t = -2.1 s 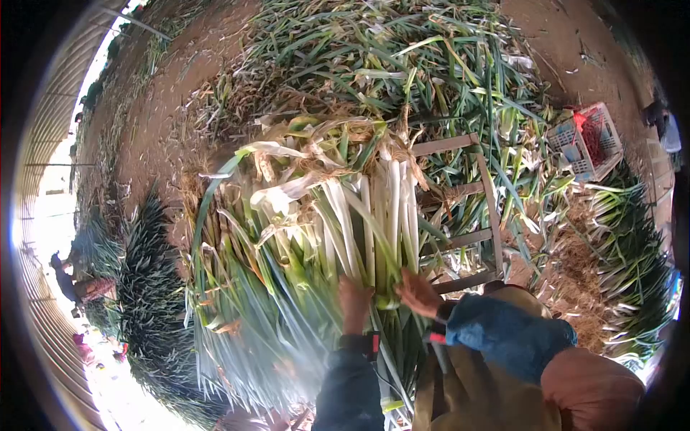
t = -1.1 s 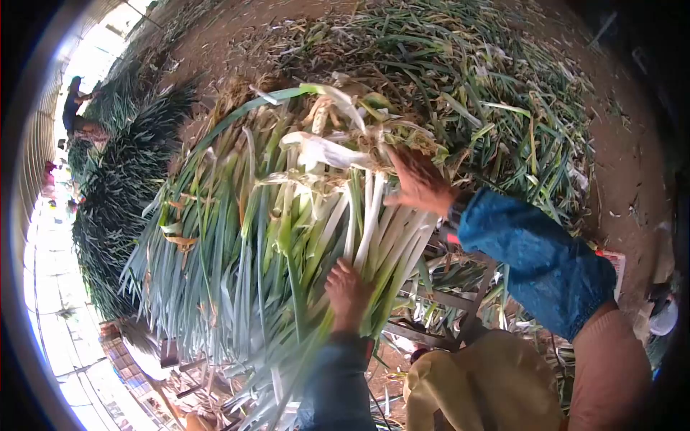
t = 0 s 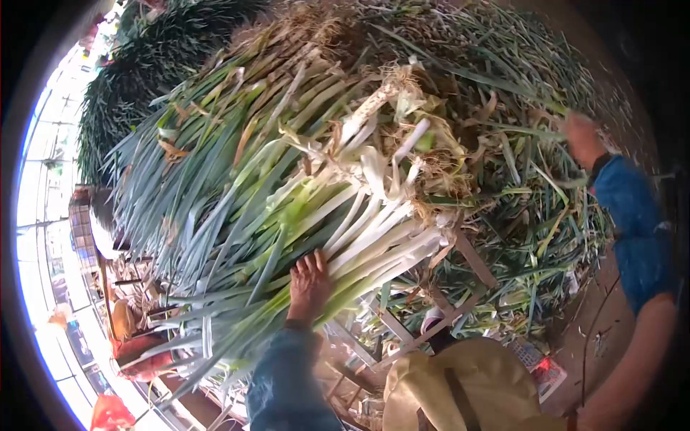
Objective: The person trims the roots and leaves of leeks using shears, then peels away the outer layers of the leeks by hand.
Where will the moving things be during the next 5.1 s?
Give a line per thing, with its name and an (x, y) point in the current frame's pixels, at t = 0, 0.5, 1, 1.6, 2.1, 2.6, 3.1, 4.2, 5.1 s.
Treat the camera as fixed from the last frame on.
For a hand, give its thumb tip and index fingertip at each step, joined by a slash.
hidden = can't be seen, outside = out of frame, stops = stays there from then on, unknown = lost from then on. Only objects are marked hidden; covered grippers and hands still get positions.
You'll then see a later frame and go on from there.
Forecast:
long green leek leaf: (275, 253) (275, 253) (275, 253) (275, 253) (302, 181) (379, 164) (481, 132) hidden hidden
handful of green leek leaves: hidden hidden hidden hidden hidden (283, 238) (283, 238) (343, 187) (321, 222)
left hand: (330, 283)/(316, 248) (332, 284)/(318, 256) (333, 290)/(323, 265) (332, 288)/(314, 256) (333, 287)/(317, 257) (335, 285)/(320, 257) (327, 282)/(316, 258) (334, 290)/(325, 258) (340, 279)/(327, 250)
right hand: (567, 137)/(560, 121) (315, 229)/(293, 199) (351, 236)/(351, 227) (424, 200)/(389, 156) (303, 251)/(285, 225) (443, 185)/(439, 182) (465, 194)/(437, 162) (413, 195)/(413, 185) (245, 344)/(234, 323)

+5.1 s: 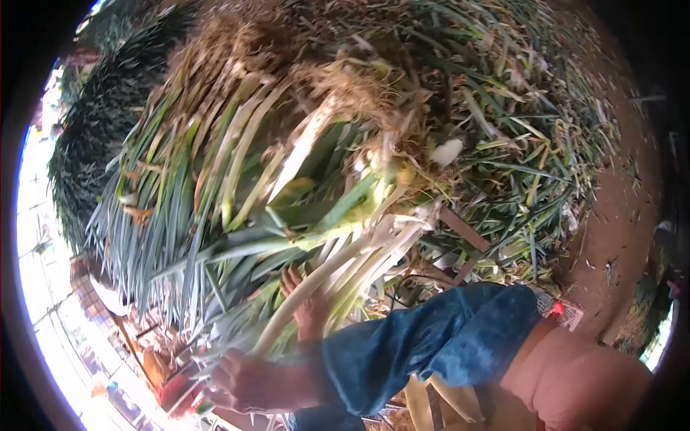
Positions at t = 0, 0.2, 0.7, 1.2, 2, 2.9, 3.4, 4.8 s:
bunch of peeled leeks: (334, 286) (327, 286) (323, 296) (322, 294) (323, 284) (332, 295) stops
handful of green leek leaves: (307, 235) (307, 235) (307, 235) (294, 240) hidden hidden hidden hidden
handful of long outer leek leaves: hidden hidden hidden hidden hidden (254, 278) (254, 278) (340, 165)
left hand: (327, 289)/(306, 266) (330, 285)/(301, 263) (333, 303)/(320, 289) (334, 303)/(296, 285) (330, 301)/(298, 282) (338, 305)/(317, 287) (338, 306)/(317, 287) (339, 307)/(326, 291)
right hand: (255, 382)/(239, 371) (287, 298)/(288, 285) (301, 279)/(294, 275) (324, 245)/(317, 222) (375, 243)/(357, 216) (332, 260)/(321, 250) (440, 134)/(437, 133) (465, 115)/(454, 100)

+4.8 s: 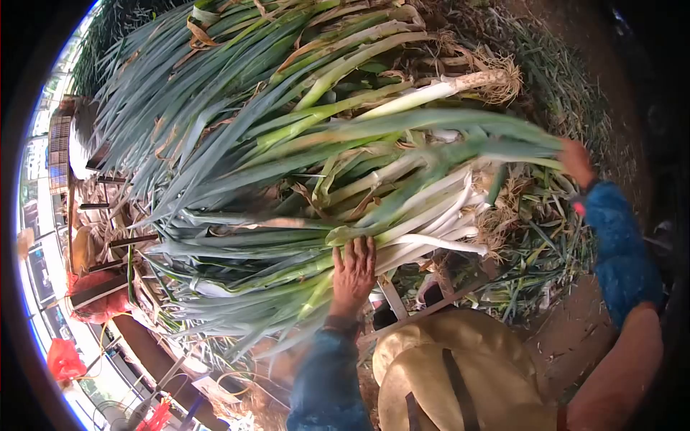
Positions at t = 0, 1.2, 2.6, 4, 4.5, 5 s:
bunch of peeled leeks: (373, 248) (371, 258) (394, 243) (399, 241) (398, 240) (394, 243)
left hand: (371, 266)/(370, 239) (383, 278)/(383, 260) (374, 265)/(380, 231) (386, 260)/(381, 230) (386, 261)/(384, 228) (379, 262)/(377, 231)
right hand: (559, 154)/(556, 139) (358, 251)/(359, 246) (480, 184)/(482, 183) (566, 188)/(574, 170) (579, 170)/(581, 165) (526, 191)/(526, 185)

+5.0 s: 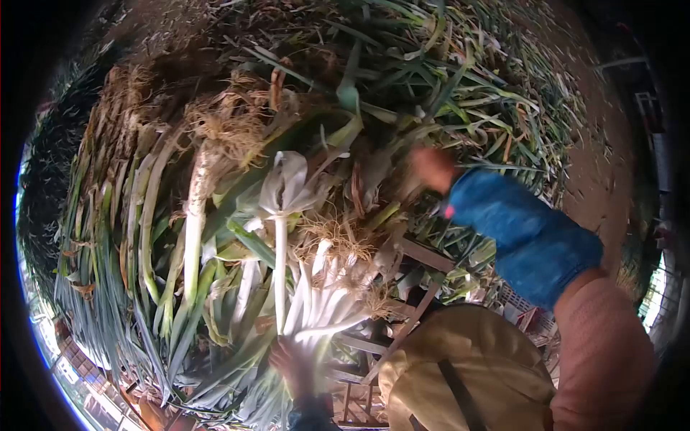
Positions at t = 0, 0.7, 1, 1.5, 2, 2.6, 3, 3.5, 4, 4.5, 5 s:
bunch of peeled leeks: (304, 328) (299, 331) (299, 329) (298, 330) (293, 334) (291, 344) (294, 343) (302, 346) (307, 341) (313, 333) (316, 333)
papery white leek skin: (288, 183) (288, 183) (288, 183) (288, 183) (406, 120) hidden hidden hidden hidden hidden hidden
left hand: (304, 348)/(277, 335) (307, 345)/(278, 336) (302, 347)/(278, 337) (304, 353)/(280, 337) (300, 348)/(279, 336) (299, 355)/(285, 344) (303, 355)/(287, 345) (309, 357)/(295, 347) (309, 355)/(294, 343) (313, 351)/(291, 337) (319, 342)/(293, 336)
right hand: (419, 165)/(414, 158) (466, 110)/(465, 109) (342, 191)/(318, 149) (338, 152)/(319, 104) (464, 74)/(467, 55) (273, 306)/(270, 303) (303, 229)/(288, 189) (431, 138)/(440, 133) (577, 65)/(574, 46) (484, 106)/(488, 111) (407, 235)/(408, 228)

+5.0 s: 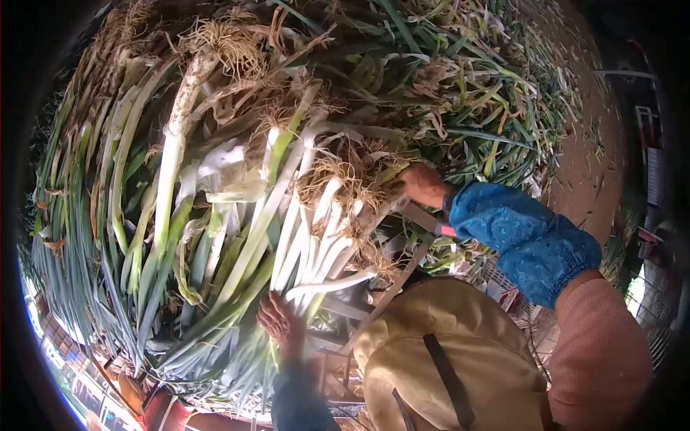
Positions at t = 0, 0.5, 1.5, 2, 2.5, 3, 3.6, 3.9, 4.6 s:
bunch of peeled leeks: (295, 289) (292, 289) (284, 313) (300, 312) (308, 305) (315, 309) (305, 320) (308, 331) (315, 325)
left hand: (298, 300)/(269, 291) (296, 303)/(269, 292) (263, 309)/(242, 298) (296, 307)/(269, 297) (307, 310)/(282, 303) (316, 316)/(294, 310) (294, 323)/(283, 321) (299, 336)/(291, 332) (295, 336)/(294, 335)
right hand: (398, 186)/(400, 179) (459, 103)/(460, 95) (320, 288)/(308, 266) (342, 290)/(332, 267) (327, 238)/(326, 235) (459, 108)/(451, 102) (310, 300)/(307, 287) (299, 319)/(302, 306) (402, 124)/(408, 117)

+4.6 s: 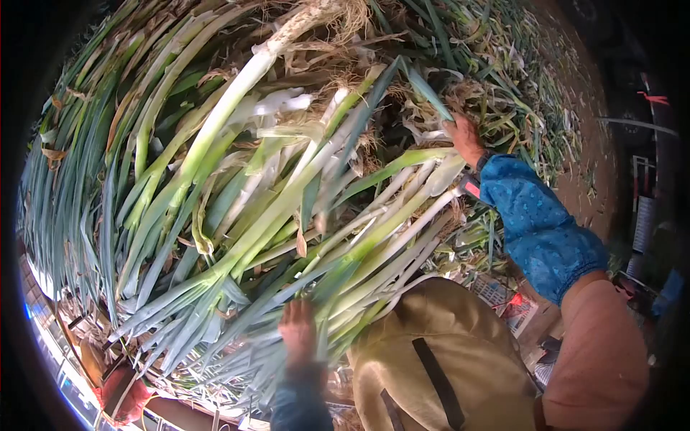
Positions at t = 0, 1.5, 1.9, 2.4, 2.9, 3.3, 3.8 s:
bunch of peeled leeks: (332, 300) (353, 286) (353, 280) (357, 272) (358, 277) (360, 286) (367, 288)
green leek leaf with pale sheath: (383, 175) (412, 160) (384, 154) (380, 169) (425, 150) (425, 131) (425, 131)
left hand: (307, 309)/(308, 308) (356, 281)/(340, 274) (355, 279)/(336, 262) (361, 273)/(338, 254) (362, 282)/(343, 260) (371, 288)/(348, 266) (376, 289)/(353, 270)
right hand: (443, 121)/(448, 117) (443, 146)/(451, 118) (472, 112)/(479, 103) (434, 146)/(441, 137) (510, 108)/(512, 108) (445, 153)/(450, 152) (416, 184)/(427, 170)

